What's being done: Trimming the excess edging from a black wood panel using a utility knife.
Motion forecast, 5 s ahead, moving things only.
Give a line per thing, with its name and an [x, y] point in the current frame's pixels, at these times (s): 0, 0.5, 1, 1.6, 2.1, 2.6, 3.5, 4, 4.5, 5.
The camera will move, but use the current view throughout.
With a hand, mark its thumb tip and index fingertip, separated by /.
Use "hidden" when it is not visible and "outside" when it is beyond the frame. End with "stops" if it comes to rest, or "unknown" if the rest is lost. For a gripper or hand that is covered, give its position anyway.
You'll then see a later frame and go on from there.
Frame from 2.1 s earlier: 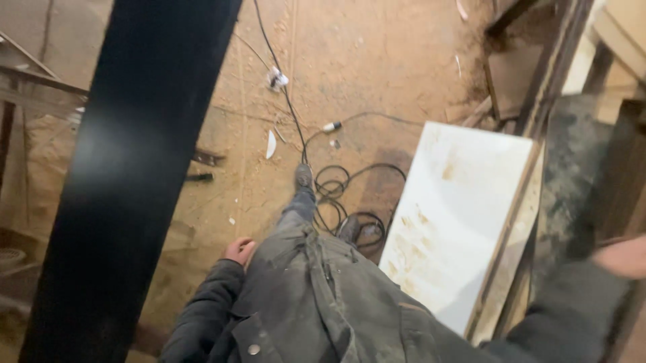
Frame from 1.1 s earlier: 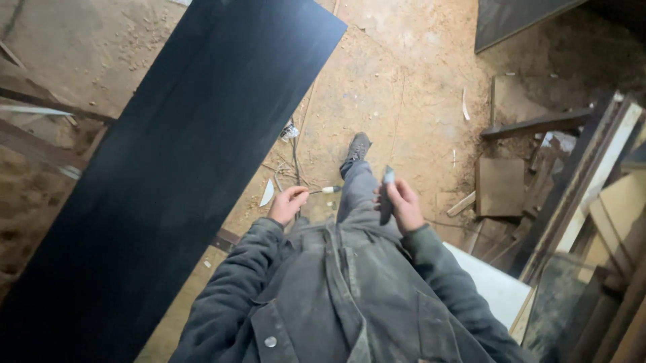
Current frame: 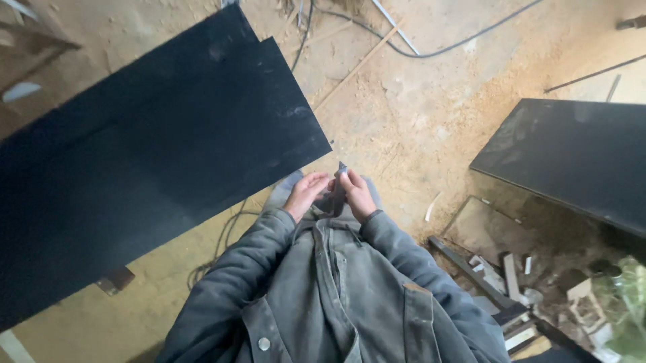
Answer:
utility knife: [339, 188] [349, 166] [348, 160] [344, 159] [345, 163] [343, 166] [340, 164] [338, 164] stops
left hand: [323, 179]/[328, 176] [337, 160]/[339, 155] [340, 156]/[336, 151] [340, 158]/[335, 152] [338, 158]/[334, 152] [336, 160]/[334, 153] [335, 160]/[332, 151] [333, 160]/[331, 151] stops
right hand: [343, 176]/[335, 178] [346, 156]/[340, 158] [342, 152]/[337, 154] [340, 151]/[337, 153] [339, 153]/[337, 155] [338, 155]/[335, 155] [336, 152]/[335, 151] [334, 153]/[334, 153] stops

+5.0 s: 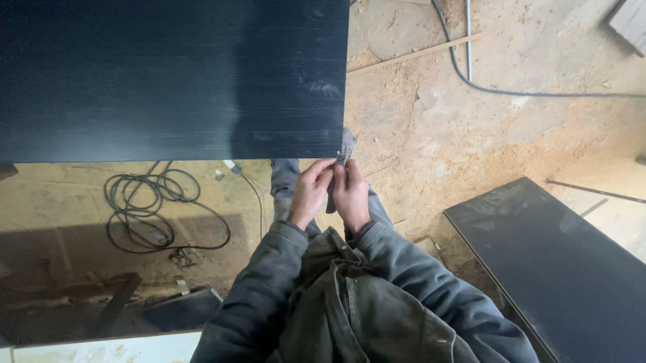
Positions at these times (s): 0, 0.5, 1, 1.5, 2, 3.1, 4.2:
utility knife: [335, 179] [327, 180] [323, 180] [313, 181] [303, 178] [289, 175] [261, 175]
left hand: [332, 171]/[335, 160] [324, 170]/[328, 160] [318, 172]/[322, 160] [310, 171]/[313, 160] [300, 170]/[304, 159] [283, 169]/[288, 158] [254, 172]/[260, 161]
right hand: [339, 167]/[340, 167] [331, 167]/[333, 167] [325, 168]/[328, 166] [317, 167]/[320, 166] [307, 167]/[310, 170] [292, 166]/[297, 167] [261, 168]/[263, 165]

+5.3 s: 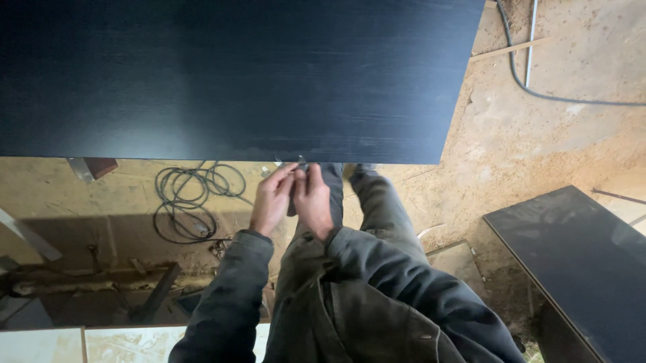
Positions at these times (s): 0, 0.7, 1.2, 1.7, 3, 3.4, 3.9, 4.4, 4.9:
utility knife: [298, 179] [418, 181] [355, 179] [309, 177] [226, 178] [209, 177] [316, 175] [260, 178] [208, 176]
left hand: [294, 175]/[298, 164] [413, 173]/[418, 163] [350, 172]/[356, 161] [304, 170]/[310, 160] [220, 172]/[228, 162] [206, 171]/[212, 160] [307, 171]/[313, 162] [257, 173]/[262, 162] [203, 171]/[208, 161]
right hand: [302, 171]/[304, 171] [422, 170]/[418, 169] [359, 169]/[357, 165] [312, 168]/[315, 170] [225, 168]/[230, 170] [209, 168]/[215, 168] [315, 170]/[314, 168] [260, 172]/[264, 171] [206, 169]/[213, 170]

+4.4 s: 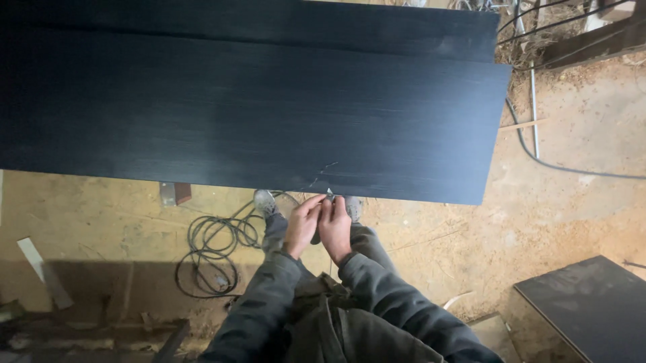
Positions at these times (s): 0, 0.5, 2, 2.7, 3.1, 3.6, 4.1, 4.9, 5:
utility knife: [324, 208] [278, 203] [186, 194] [173, 194] [229, 200] [168, 194] [143, 190] [139, 185] [138, 184]
left hand: [320, 205]/[324, 196] [274, 200]/[279, 191] [179, 193]/[186, 185] [165, 194]/[173, 184] [218, 195]/[226, 188] [161, 190]/[169, 182] [135, 187]/[145, 178] [138, 194]/[150, 180] [140, 195]/[152, 181]
right hand: [327, 200]/[329, 201] [279, 196]/[283, 199] [182, 188]/[187, 192] [170, 190]/[176, 195] [231, 193]/[235, 196] [167, 187]/[174, 192] [145, 183]/[151, 188] [139, 181]/[143, 185] [139, 180]/[143, 183]

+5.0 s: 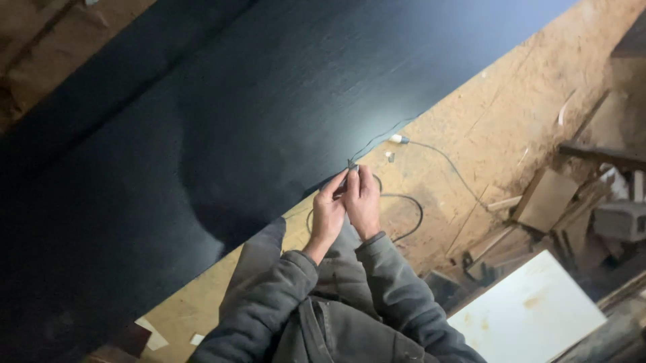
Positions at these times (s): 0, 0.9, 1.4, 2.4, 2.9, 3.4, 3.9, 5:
utility knife: [346, 180] [337, 183] [315, 201] [260, 236] [229, 258] [226, 259] [220, 265] [182, 293]
left hand: [351, 189]/[349, 171] [337, 197]/[335, 176] [315, 213]/[314, 194] [263, 247]/[265, 230] [232, 267]/[234, 249] [229, 265]/[231, 248] [227, 271]/[227, 252] [190, 297]/[190, 279]
right hand: [353, 172]/[352, 175] [345, 179]/[345, 176] [321, 198]/[324, 193] [261, 237]/[267, 230] [227, 261]/[232, 255] [224, 260]/[230, 255] [216, 269]/[222, 265] [174, 300]/[181, 294]

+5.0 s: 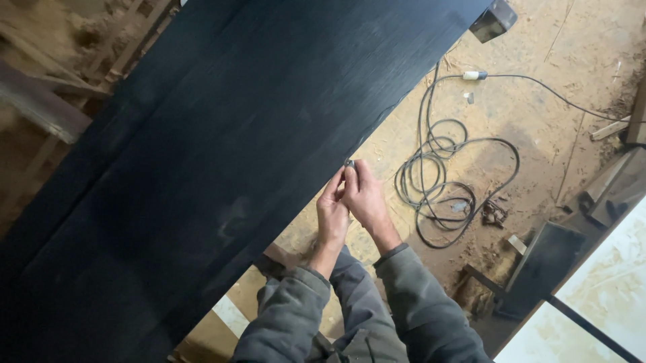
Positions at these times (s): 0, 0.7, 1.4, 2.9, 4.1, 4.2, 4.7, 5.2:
utility knife: [346, 173] [313, 207] [281, 244] [202, 325] outside outside [164, 356] outside
left hand: [351, 185]/[346, 167] [318, 218]/[314, 200] [286, 255]/[283, 236] [208, 332]/[209, 312] outside/[161, 355] outside/[161, 353] outside/[175, 342] outside/[158, 360]
right hand: [348, 168]/[349, 168] [312, 205]/[316, 203] [276, 246]/[281, 244] [195, 328]/[203, 324] outside outside outside/[163, 356] outside

